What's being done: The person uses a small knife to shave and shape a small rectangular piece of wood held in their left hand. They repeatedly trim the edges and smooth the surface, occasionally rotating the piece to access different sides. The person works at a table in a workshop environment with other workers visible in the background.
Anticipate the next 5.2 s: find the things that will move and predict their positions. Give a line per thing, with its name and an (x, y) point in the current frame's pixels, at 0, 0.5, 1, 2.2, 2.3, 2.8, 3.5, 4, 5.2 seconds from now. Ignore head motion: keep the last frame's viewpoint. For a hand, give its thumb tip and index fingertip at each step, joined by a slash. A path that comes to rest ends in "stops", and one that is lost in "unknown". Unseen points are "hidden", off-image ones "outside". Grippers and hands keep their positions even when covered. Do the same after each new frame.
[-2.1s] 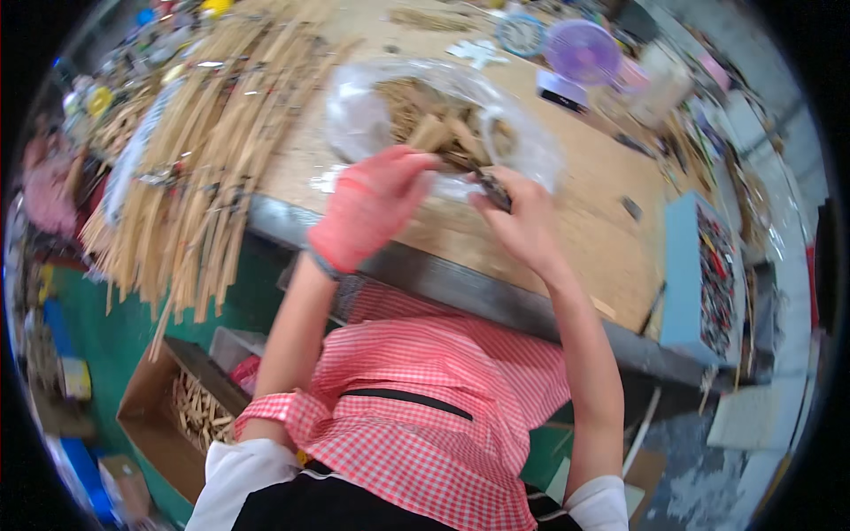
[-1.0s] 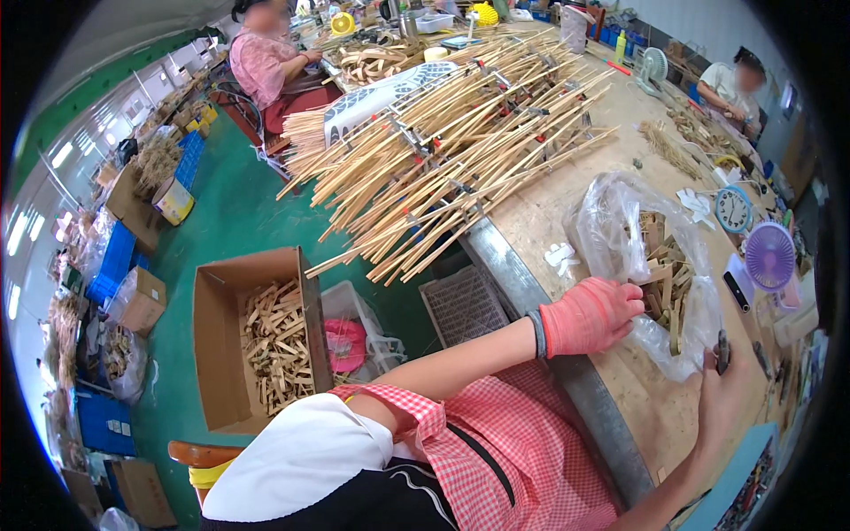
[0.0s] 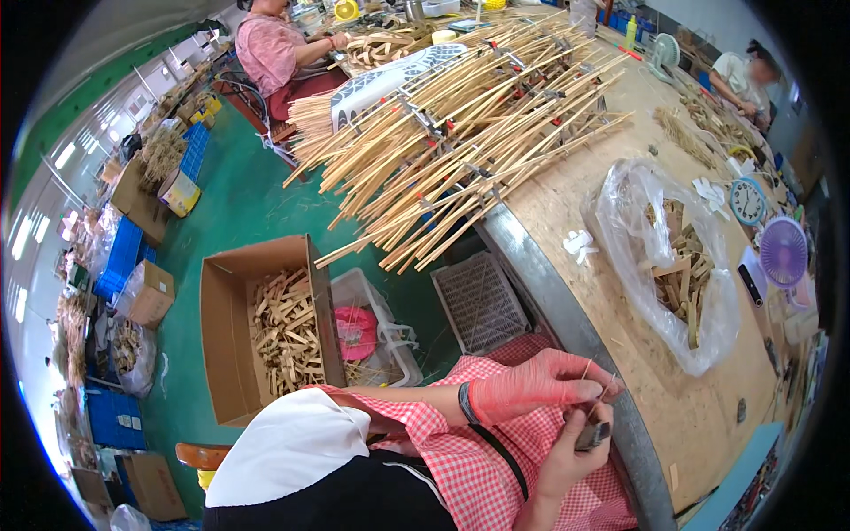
small knife with dark grey handle: (592, 434) (570, 438) (559, 432) (532, 454) (531, 454) (518, 454) (539, 447) (551, 449) (575, 449)
U-shaped bamboo piece: (594, 386) (571, 392) (549, 371) (513, 428) (512, 429) (505, 434) (544, 429) (559, 430) (568, 419)
left hand: (598, 392)/(613, 389) (591, 404)/(605, 397) (566, 390)/(571, 387) (516, 452)/(517, 439) (518, 454)/(515, 440) (508, 457)/(510, 444) (526, 442)/(522, 432) (533, 437)/(540, 420) (551, 399)/(555, 399)
right hand: (577, 410)/(585, 401) (553, 413)/(556, 403) (564, 425)/(559, 416) (516, 453)/(529, 452) (515, 452)/(528, 451) (504, 455)/(522, 458) (534, 451)/(537, 457) (538, 452)/(541, 456) (564, 442)/(563, 451)

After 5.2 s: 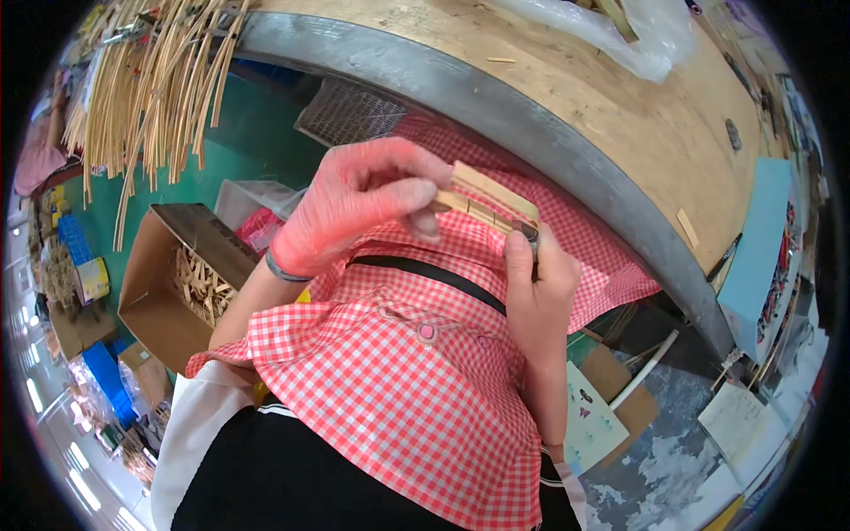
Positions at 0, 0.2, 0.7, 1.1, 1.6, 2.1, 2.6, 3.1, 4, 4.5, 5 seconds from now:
small knife with dark grey handle: (529, 236) (536, 245) (544, 245) (539, 248) (475, 260) (540, 239) (543, 231) (511, 231) (497, 233) (484, 233) (477, 234)
U-shaped bamboo piece: (489, 200) (489, 217) (490, 223) (492, 226) (511, 229) (490, 177) (493, 202) (462, 212) (448, 216) (442, 217) (436, 218)
open cardboard box of bamboo pieces: (183, 281) (183, 281) (183, 281) (183, 281) (183, 281) (183, 281) (183, 281) (183, 281) (188, 299) (179, 295) (163, 278)
thin bamboo shaving: hidden hidden hidden hidden (528, 260) (461, 178) (327, 175) hidden hidden hidden hidden
left hand: (436, 187)/(451, 181) (435, 215)/(449, 205) (426, 239)/(445, 226) (444, 249)/(449, 233) (464, 252)/(464, 234) (434, 177)/(434, 190) (309, 190)/(316, 198) (263, 246)/(264, 240) (202, 261)/(179, 254) (184, 274)/(180, 271) (173, 297)/(170, 295)
right hand: (506, 234)/(514, 245) (511, 241)/(511, 255) (529, 244)/(515, 259) (512, 248)/(498, 262) (445, 264)/(454, 254) (509, 231)/(509, 227) (507, 225)/(512, 230) (481, 227)/(487, 234) (466, 234)/(479, 247) (456, 235)/(468, 241) (451, 233)/(464, 241)

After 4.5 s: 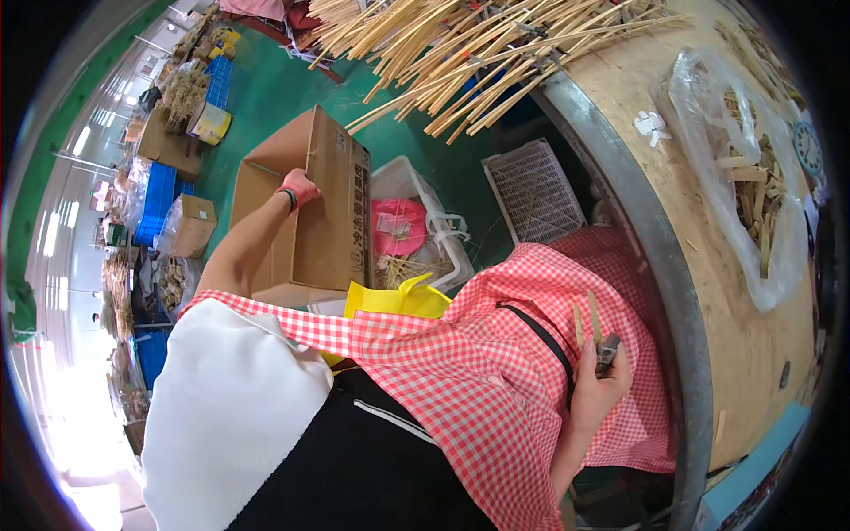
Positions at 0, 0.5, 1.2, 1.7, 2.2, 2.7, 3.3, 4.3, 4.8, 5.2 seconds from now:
small knife with dark grey handle: (606, 354) (602, 352) (597, 333) (596, 328) (589, 328) (582, 334) (573, 327) (569, 332) (603, 340) (637, 356)
U-shaped bamboo piece: (587, 324) (582, 321) (575, 308) (574, 304) (567, 302) (562, 302) (557, 294) (556, 297) (581, 300) (617, 293)
open cardboard box of bamboo pieces: (303, 206) (300, 181) (257, 287) (282, 342) (303, 339) (298, 303) (298, 303) (298, 303) (298, 303) hidden
white plastic bin with scraps: (409, 228) (409, 228) (409, 228) (409, 228) (409, 228) (399, 233) (398, 210) (424, 177) (449, 191) (451, 183)
left hand: (317, 195)/(314, 189) (290, 201)/(288, 198) (249, 302)/(245, 304) (257, 355)/(253, 359) (283, 362)/(281, 366) (369, 306)/(363, 303) (440, 279)/(435, 270) (421, 264)/(426, 260) (484, 248)/(480, 240) (588, 240)/(600, 231)
right hand: (588, 343)/(591, 352) (586, 340)/(589, 350) (579, 325)/(585, 337) (577, 323)/(583, 336) (568, 321)/(578, 328) (561, 323)/(572, 333) (554, 318)/(562, 324) (552, 323)/(561, 327) (581, 328)/(588, 335) (617, 333)/(622, 327)

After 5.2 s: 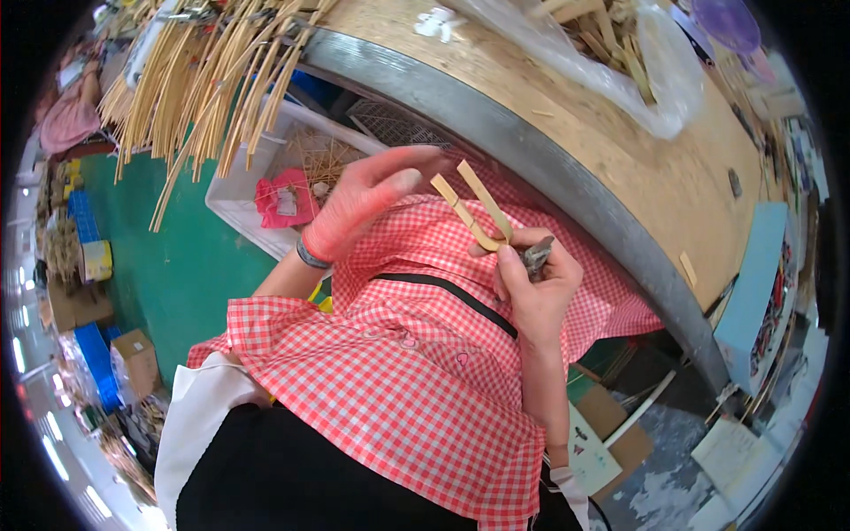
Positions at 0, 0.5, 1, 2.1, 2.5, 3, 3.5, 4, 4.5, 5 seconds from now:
small knife with dark grey handle: (535, 258) (548, 282) (519, 302) (506, 299) (537, 282) (541, 276) (530, 287) (520, 284) (541, 279) (540, 271)
U-shaped bamboo piece: (474, 208) (486, 235) (472, 276) (475, 288) (494, 259) (523, 257) (535, 264) (536, 242) (516, 237) (548, 256)
left hand: (416, 175)/(431, 156) (518, 258)/(522, 232) (491, 315)/(501, 287) (487, 317)/(495, 296) (492, 295)/(511, 262) (498, 292)/(507, 262) (500, 295)/(506, 266) (503, 257)/(520, 218) (510, 252)/(514, 226) (530, 269)/(535, 245)
right hand: (498, 247)/(501, 238) (517, 284)/(528, 275) (495, 312)/(511, 301) (504, 309)/(513, 313) (530, 287)/(531, 289) (531, 283)/(533, 292) (515, 293)/(522, 300) (500, 284)/(516, 283) (522, 273)/(530, 272) (535, 269)/(518, 270)

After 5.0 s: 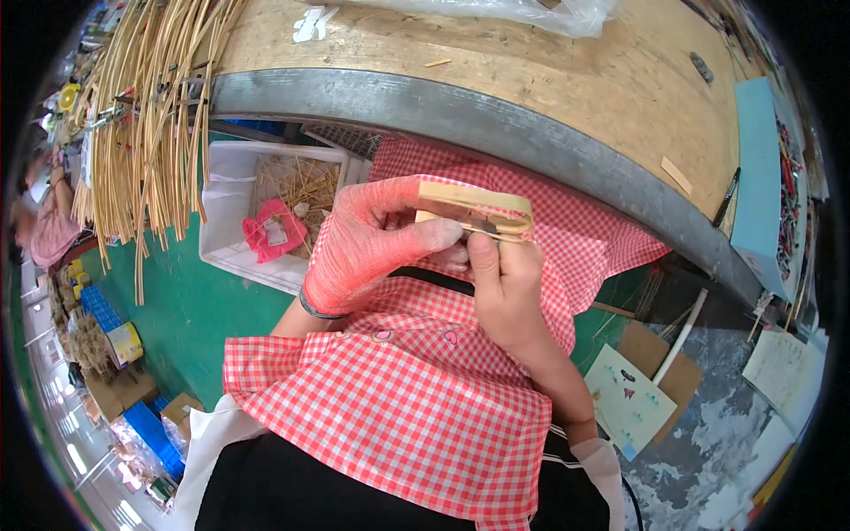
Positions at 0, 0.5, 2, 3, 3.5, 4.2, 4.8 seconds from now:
small knife with dark grey handle: (483, 230) (455, 255) (480, 259) (497, 259) (481, 276) (477, 287) (470, 280)
U-shaped bamboo piece: (478, 211) (482, 228) (436, 217) (415, 245) (416, 266) (420, 283) (429, 268)
thin U-shaped bamboo sliver: (494, 236) (486, 257) (600, 60) stops
left hand: (455, 234)/(464, 204) (442, 260)/(445, 234) (454, 247)/(464, 218) (454, 273)/(456, 248) (440, 300)/(448, 270) (447, 310)/(443, 289) (450, 303)/(457, 262)
right hand: (472, 230)/(462, 235) (435, 268)/(437, 240) (435, 272)/(449, 253) (461, 274)/(484, 265) (448, 297)/(480, 282) (445, 305)/(486, 293) (447, 298)/(485, 289)

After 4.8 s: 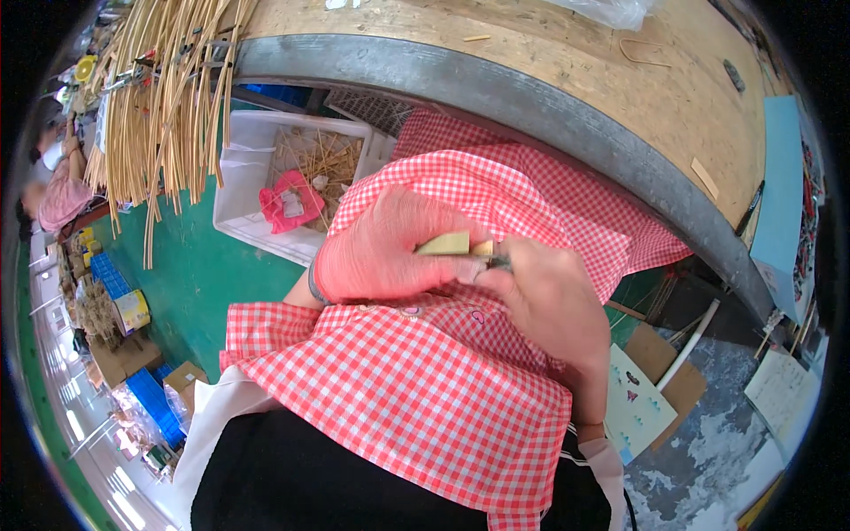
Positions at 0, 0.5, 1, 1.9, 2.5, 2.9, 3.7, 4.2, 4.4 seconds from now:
small knife with dark grey handle: (497, 262) (503, 260) (513, 252) (530, 232) (544, 243) (509, 254) (496, 231) (604, 214) (635, 214)
U-shaped bamboo piece: (456, 246) (499, 221) (510, 209) (483, 175) (487, 208) (509, 221) (534, 213) (508, 231) (499, 218)
thin U-shaped bamboo sliver: hidden hidden hidden hidden hidden hidden (548, 168) (558, 183) (653, 107)
left hand: (474, 283)/(484, 242) (471, 271)/(473, 234) (465, 243)/(482, 194) (479, 185)/(487, 172) (464, 228)/(464, 199) (487, 238)/(490, 211) (478, 195)/(474, 186) (470, 209)/(459, 206) (463, 202)/(451, 203)
right hand: (472, 279)/(510, 273) (473, 275)/(497, 262) (480, 265)/(491, 247) (491, 228)/(508, 227) (506, 241)/(532, 234) (472, 253)/(480, 223) (464, 252)/(471, 227) (580, 189)/(578, 191) (632, 168)/(628, 151)

